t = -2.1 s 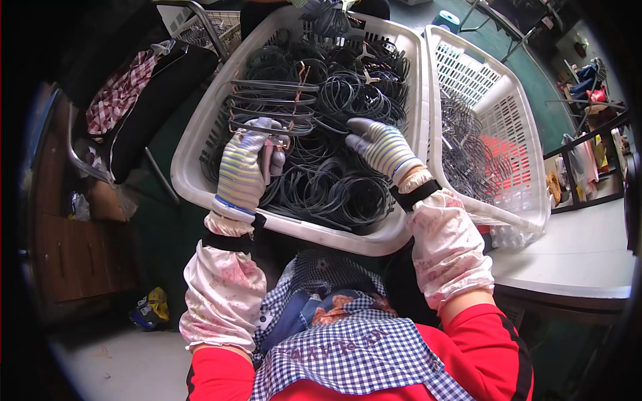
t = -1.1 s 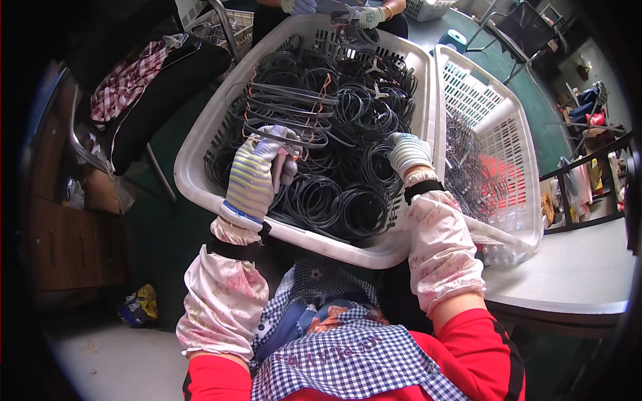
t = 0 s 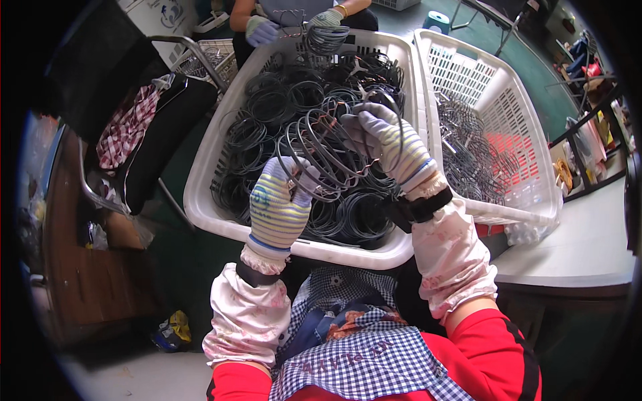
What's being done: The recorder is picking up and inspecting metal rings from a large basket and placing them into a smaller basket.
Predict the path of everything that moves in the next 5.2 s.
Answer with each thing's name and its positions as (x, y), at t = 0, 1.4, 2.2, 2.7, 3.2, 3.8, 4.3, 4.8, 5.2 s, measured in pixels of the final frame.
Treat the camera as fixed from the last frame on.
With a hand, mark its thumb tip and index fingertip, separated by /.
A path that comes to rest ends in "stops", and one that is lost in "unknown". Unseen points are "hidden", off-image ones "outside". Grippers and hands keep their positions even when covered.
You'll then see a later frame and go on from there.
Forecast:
three-pronged metal rack full of rings: (323, 150) (346, 160) (336, 156) (334, 154) (330, 155) (319, 145) (277, 123) (346, 86) (532, 70)
dark metal ring: (379, 132) (371, 153) (360, 142) (356, 144) (351, 143) (332, 128) (269, 96) (348, 54) hidden
left hand: (315, 172)/(304, 167) (332, 176)/(323, 171) (322, 174)/(312, 168) (320, 172)/(312, 167) (314, 170)/(307, 166) (309, 165)/(305, 165) (271, 148)/(293, 145) (302, 149)/(313, 139) (307, 154)/(316, 144)
right hand: (363, 113)/(355, 109) (350, 140)/(350, 114) (376, 110)/(353, 135) (356, 141)/(362, 144) (358, 140)/(366, 131) (380, 120)/(381, 113) (311, 191)/(312, 183) (347, 157)/(347, 155) (506, 82)/(504, 83)

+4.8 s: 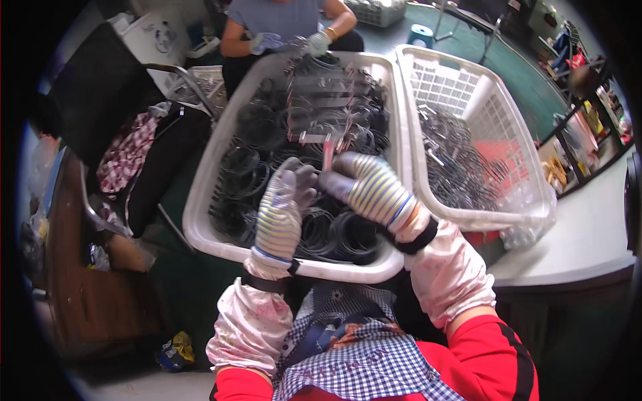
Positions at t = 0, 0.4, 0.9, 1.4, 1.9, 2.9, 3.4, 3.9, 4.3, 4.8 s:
three-pronged metal rack full of rings: (321, 110) (505, 69) (480, 143) hidden hidden hidden hidden hidden hidden hidden
three-pronged copper wire rack: (346, 114) (346, 114) (346, 114) (346, 114) (346, 114) (296, 156) (271, 173) (310, 177) (311, 187) (301, 194)
left hand: (284, 174)/(295, 163) (289, 178)/(298, 167) (299, 175)/(306, 167) (300, 180)/(305, 174) (259, 176)/(259, 164) (285, 184)/(253, 157) (251, 170)/(265, 160) (299, 167)/(295, 159) (282, 167)/(286, 167) (259, 162)/(277, 170)
right hand: (326, 178)/(326, 175) (480, 86)/(478, 88) (481, 167)/(488, 171) (464, 175)/(470, 177) (390, 106)/(394, 104) (332, 122)/(323, 130) (340, 158)/(329, 143) (313, 183)/(307, 188) (310, 183)/(311, 194) (302, 193)/(300, 206)

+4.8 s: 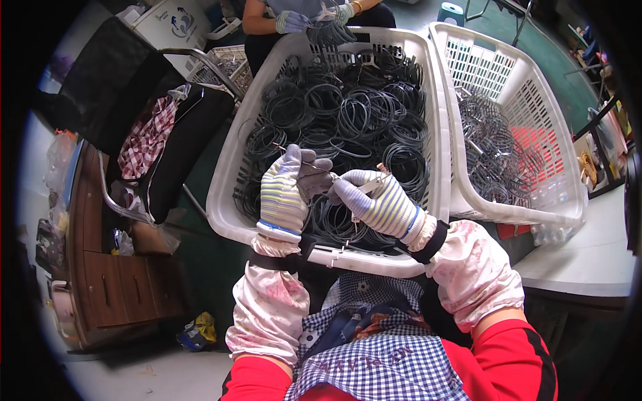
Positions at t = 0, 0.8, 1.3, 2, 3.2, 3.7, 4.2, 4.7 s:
three-pronged copper wire rack: (336, 182) (362, 157) (343, 188) (350, 154) (341, 177) (350, 173) (311, 166) (317, 158)
dark metal ring: hidden hidden hidden hidden (408, 142) (364, 167) (315, 141) (315, 142)
left hand: (290, 147)/(310, 155) (361, 192)/(374, 206) (326, 162)/(333, 151) (371, 207)/(313, 129) (358, 210)/(306, 137) (376, 209)/(339, 134) (281, 154)/(297, 145) (299, 181)/(292, 133)
right hand: (337, 182)/(335, 195) (354, 151)/(346, 165) (354, 180)/(365, 183) (345, 156)/(335, 169) (384, 120)/(375, 116) (353, 144)/(347, 138) (335, 201)/(337, 128) (350, 181)/(350, 128)

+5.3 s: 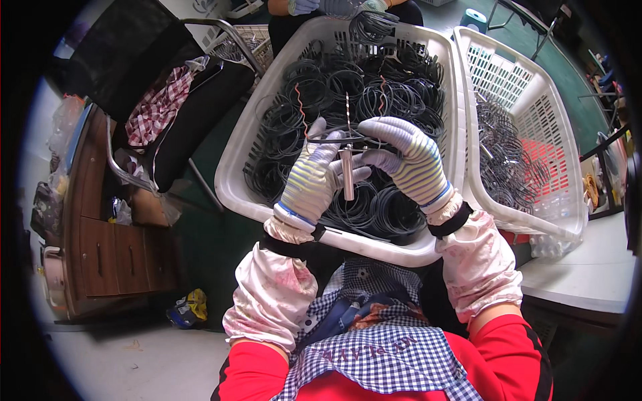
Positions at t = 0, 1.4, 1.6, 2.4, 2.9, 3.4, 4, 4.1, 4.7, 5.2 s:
three-pronged copper wire rack: (345, 130) (300, 124) (299, 123) (375, 152) (383, 171) (378, 170) (381, 165) (383, 166) (354, 141) (305, 116)
dark metal ring: (343, 141) (301, 136) (299, 137) (355, 165) (357, 179) (361, 179) (367, 174) (371, 176) (342, 152) (303, 133)
dark metal ring: hidden (373, 180) (363, 182) (423, 137) (413, 148) (416, 161) (398, 158) (397, 156) (354, 140) (305, 119)
left hand: (326, 136)/(332, 122) (286, 133)/(292, 123) (275, 135)/(287, 120) (353, 161)/(342, 119) (358, 173)/(364, 128) (357, 169)/(359, 126) (363, 165)/(361, 125) (365, 167)/(364, 125) (340, 142)/(328, 117) (297, 131)/(311, 129)
right hand: (366, 160)/(364, 121) (370, 175)/(375, 171) (373, 161)/(373, 155) (410, 110)/(397, 102) (402, 114)/(388, 107) (399, 135)/(393, 106) (387, 142)/(388, 115) (385, 137)/(382, 112) (428, 108)/(418, 93) (386, 156)/(379, 145)

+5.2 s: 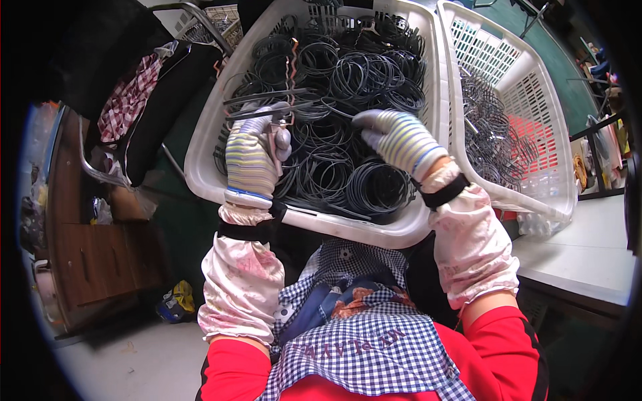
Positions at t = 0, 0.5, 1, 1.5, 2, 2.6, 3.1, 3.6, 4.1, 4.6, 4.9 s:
three-pronged copper wire rack: (273, 92) (261, 96) (323, 120) (343, 136) (341, 132) (333, 128) (328, 120) (306, 109) (305, 109) (271, 101) (278, 102)
dark metal ring: (271, 110) (264, 113) (305, 134) (321, 147) (325, 147) (321, 142) (315, 134) (300, 128) (301, 132) (273, 120) (278, 124)
dark metal ring: (273, 95) (259, 98) (319, 122) (331, 141) (338, 137) (331, 130) (327, 121) (306, 112) (304, 114) (271, 105) (276, 108)
dark metal ring: hidden hidden (390, 100) (373, 111) (368, 105) (349, 109) (338, 106) (310, 96) (308, 95) (271, 89) (276, 91)
left hand: (264, 108)/(279, 106) (264, 112)/(280, 108) (298, 123)/(272, 83) (314, 134)/(308, 85) (323, 135)/(308, 87) (311, 129)/(299, 89) (310, 121)/(292, 89) (307, 143)/(318, 131) (289, 131)/(320, 129) (265, 117)/(287, 119) (274, 122)/(295, 119)
right hand: (364, 132)/(356, 119) (323, 189)/(332, 178) (418, 73)/(403, 79) (401, 75)/(369, 69) (371, 108)/(371, 98) (350, 121)/(355, 89) (393, 84)/(392, 55) (354, 114)/(348, 97) (356, 106)/(350, 85) (343, 158)/(339, 150) (353, 170)/(352, 166)

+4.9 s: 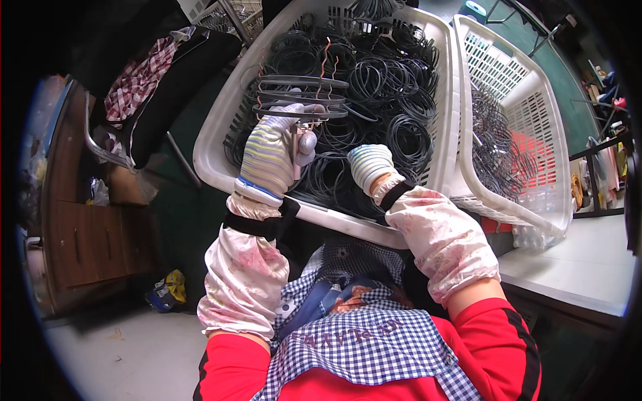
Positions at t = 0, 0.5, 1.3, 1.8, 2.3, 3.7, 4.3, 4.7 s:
three-pronged copper wire rack: (303, 92) (339, 119) (370, 138) (377, 136) (369, 129) (357, 118) (337, 106) (324, 96)
dark metal ring: (301, 113) (321, 133) (345, 149) (352, 147) (347, 142) (339, 136) (330, 127) (318, 117)
dark metal ring: (301, 97) (332, 123) (358, 141) (364, 139) (358, 134) (353, 123) (338, 104) (323, 92)
dark metal ring: (303, 81) (342, 111) (370, 130) (375, 129) (370, 127) (365, 112) (344, 89) (328, 84)
dark metal ring: hidden (404, 104) (396, 123) (394, 122) (381, 121) (374, 104) (348, 82) (332, 76)
left hand: (297, 111)/(318, 110) (315, 120)/(304, 81) (339, 135)/(347, 90) (345, 140)/(353, 92) (336, 128)/(342, 89) (339, 118)/(334, 91) (333, 118)/(346, 116) (316, 117)/(338, 116)
right hand: (361, 169)/(359, 165) (398, 80)/(392, 70) (391, 87)/(376, 78) (390, 92)/(377, 83) (406, 83)/(375, 96) (416, 92)/(406, 76) (385, 102)/(381, 88) (369, 126)/(368, 114)

